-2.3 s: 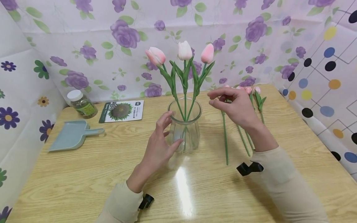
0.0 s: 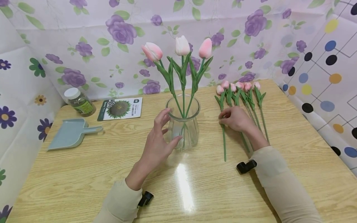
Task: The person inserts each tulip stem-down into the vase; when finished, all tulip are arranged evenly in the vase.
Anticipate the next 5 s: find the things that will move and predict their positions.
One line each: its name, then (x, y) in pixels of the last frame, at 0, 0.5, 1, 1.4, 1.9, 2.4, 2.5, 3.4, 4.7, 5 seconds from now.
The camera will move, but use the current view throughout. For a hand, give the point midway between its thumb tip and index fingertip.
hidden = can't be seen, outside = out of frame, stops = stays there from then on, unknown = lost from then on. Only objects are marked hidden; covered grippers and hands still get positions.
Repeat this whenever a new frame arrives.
pink tulip: (223, 120) (220, 119) (220, 113) (223, 107) (226, 101) (226, 96) (227, 94) (230, 79) (223, 67) (219, 67)
right hand: (216, 119) (214, 117) (214, 110) (217, 104) (220, 99) (220, 93) (221, 91) (223, 77) (215, 69) (210, 72)

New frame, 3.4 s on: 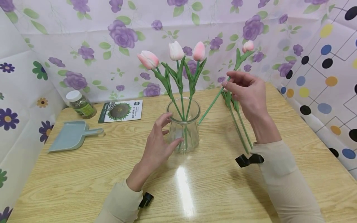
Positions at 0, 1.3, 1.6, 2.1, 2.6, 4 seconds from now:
pink tulip: (228, 81) (221, 69) (218, 70) (211, 77) (207, 83) (201, 89)
right hand: (221, 80) (214, 72) (209, 75) (202, 85) (198, 93) (194, 100)

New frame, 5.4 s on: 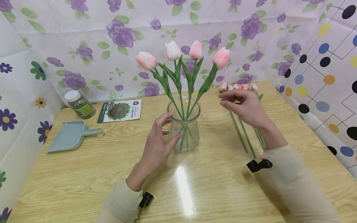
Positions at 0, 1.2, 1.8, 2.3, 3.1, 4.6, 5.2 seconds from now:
pink tulip: (234, 120) (234, 120) (233, 118) (231, 118) (229, 111) (234, 93) (236, 85)
right hand: (217, 101) (228, 112) (225, 114) (224, 114) (222, 108) (229, 88) (229, 84)

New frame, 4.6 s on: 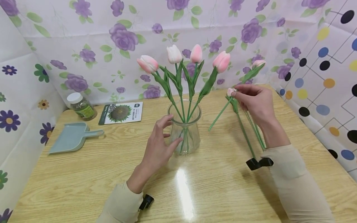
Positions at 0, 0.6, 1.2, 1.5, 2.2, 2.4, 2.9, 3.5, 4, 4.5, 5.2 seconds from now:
pink tulip: (234, 96) (235, 88) (240, 78) (241, 75) (241, 70) (233, 72) (211, 76) (189, 85) (179, 92) (176, 100) (176, 103)
right hand: (229, 91) (229, 86) (234, 78) (233, 77) (224, 80) (216, 83) (197, 91) (183, 100) (177, 106) (176, 110) (206, 94)

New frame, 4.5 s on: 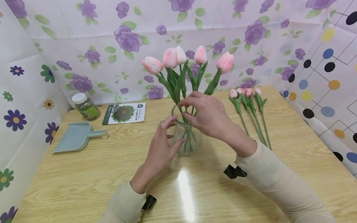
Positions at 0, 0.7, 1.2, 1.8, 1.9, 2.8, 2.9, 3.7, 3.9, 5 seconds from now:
pale pink tulip: (243, 123) (243, 123) (243, 123) (243, 123) (243, 123) (241, 126) (241, 125) (236, 117) (239, 110) hidden
right hand: (179, 110) (210, 95) (235, 91) (237, 108) (237, 111) (231, 122) (230, 122) (226, 115) (228, 109) (233, 92)

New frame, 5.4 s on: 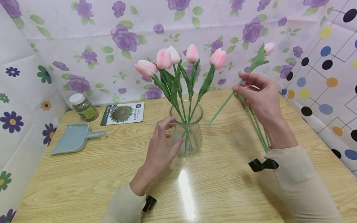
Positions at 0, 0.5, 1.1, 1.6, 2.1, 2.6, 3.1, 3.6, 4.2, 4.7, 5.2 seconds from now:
pale pink tulip: (239, 85) (240, 75) (232, 67) (218, 70) (204, 77) (192, 85) (185, 99) stops
right hand: (232, 83) (231, 76) (218, 77) (206, 84) (194, 92) (186, 101) (184, 106) (201, 99) (237, 92) (244, 105) (246, 113)

